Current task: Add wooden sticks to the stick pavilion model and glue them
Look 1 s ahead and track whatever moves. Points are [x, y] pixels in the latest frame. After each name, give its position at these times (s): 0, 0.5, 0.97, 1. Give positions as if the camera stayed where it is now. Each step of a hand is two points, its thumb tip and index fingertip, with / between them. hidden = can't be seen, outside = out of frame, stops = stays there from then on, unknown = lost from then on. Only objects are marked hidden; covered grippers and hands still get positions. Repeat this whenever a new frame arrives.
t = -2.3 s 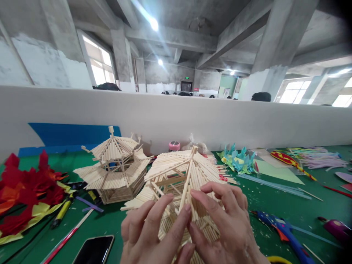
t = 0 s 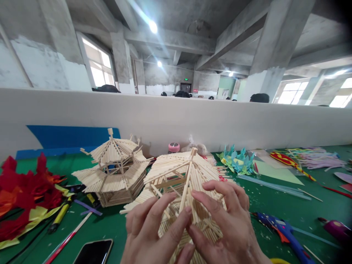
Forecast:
left hand: [182, 232]/[187, 212] [140, 255]/[143, 254] unknown
right hand: [194, 217]/[195, 197] [249, 251]/[253, 242] outside outside

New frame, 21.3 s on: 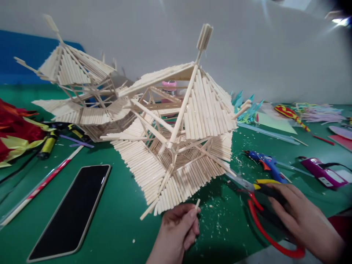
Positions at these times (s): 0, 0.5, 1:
short wooden stick: [197, 205] [198, 208] [204, 213]
scissors with red and yellow handles: [257, 191] [245, 229] [236, 235]
left hand: [195, 208]/[200, 213] [200, 210]/[201, 215] [205, 218]/[206, 218]
right hand: [270, 199]/[264, 189] [254, 262]/[241, 221] [248, 232]/[235, 225]

